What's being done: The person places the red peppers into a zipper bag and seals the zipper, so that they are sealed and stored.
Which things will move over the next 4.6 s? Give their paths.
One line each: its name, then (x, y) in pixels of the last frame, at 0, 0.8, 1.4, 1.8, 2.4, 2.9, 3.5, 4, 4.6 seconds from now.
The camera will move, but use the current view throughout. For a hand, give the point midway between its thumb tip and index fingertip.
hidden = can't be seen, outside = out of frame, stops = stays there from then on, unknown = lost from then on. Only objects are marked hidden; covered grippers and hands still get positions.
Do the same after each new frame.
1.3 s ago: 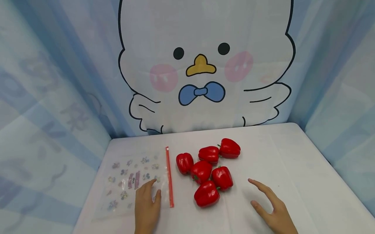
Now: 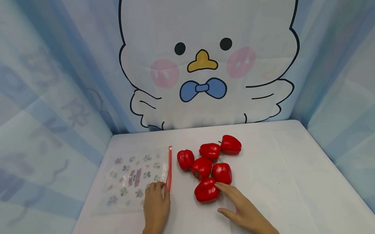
clear zipper bag with red zip: (135, 179) (134, 178) (135, 177) (134, 177) (136, 178) (137, 179) (137, 180) (138, 182) (137, 186)
red bell pepper: (207, 190) (204, 191) (202, 192) (197, 191) (183, 185) (171, 181) (165, 172) (163, 170) (158, 169)
left hand: (168, 186) (159, 187) (154, 186) (153, 186) (155, 187) (155, 188) (159, 189) (162, 190) (165, 189)
right hand: (217, 196) (211, 192) (208, 193) (204, 192) (191, 186) (177, 180) (173, 173) (170, 170) (166, 167)

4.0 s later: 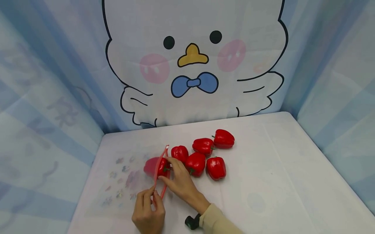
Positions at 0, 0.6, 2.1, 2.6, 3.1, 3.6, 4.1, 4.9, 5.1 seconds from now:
red bell pepper: (157, 168) (152, 167) (147, 168) stops
right hand: (164, 167) (160, 165) (160, 166) (166, 169) (176, 170) (188, 167) (210, 160) (218, 158) (217, 159)

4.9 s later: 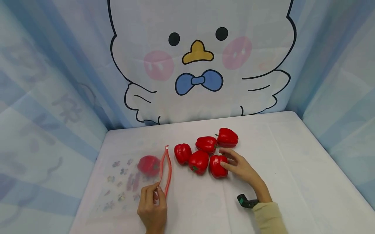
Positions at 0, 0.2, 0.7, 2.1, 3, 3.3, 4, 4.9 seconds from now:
red bell pepper: (219, 166) (219, 167) (219, 167) (218, 166) (202, 175) (198, 176) (187, 178) (172, 174)
right hand: (221, 157) (221, 158) (219, 159) (222, 163) (206, 169) (200, 172) (189, 176) (174, 174)

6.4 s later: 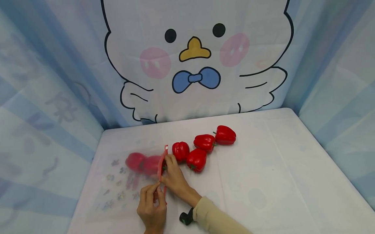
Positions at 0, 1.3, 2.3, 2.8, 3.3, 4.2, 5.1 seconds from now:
right hand: (159, 165) (158, 163) (158, 165) (161, 166) (160, 164) (166, 166) (191, 163)

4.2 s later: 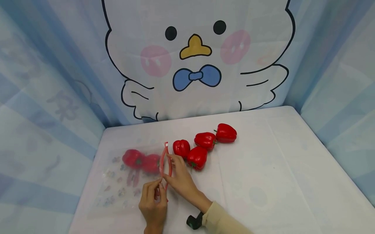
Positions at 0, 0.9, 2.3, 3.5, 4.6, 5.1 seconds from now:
red bell pepper: (197, 158) (197, 158) (197, 159) (188, 166) (171, 176) (169, 176)
right hand: (167, 164) (192, 161) (196, 160) (190, 168) (174, 173) (173, 172)

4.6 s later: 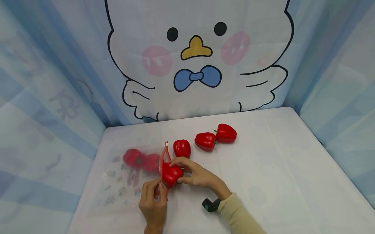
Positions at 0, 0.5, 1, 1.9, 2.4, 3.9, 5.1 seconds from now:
red bell pepper: (172, 175) (170, 176) (166, 176) (158, 179) (152, 180) (144, 183) (144, 183)
right hand: (175, 173) (173, 171) (172, 170) (168, 173) (164, 175) (171, 163) (178, 142)

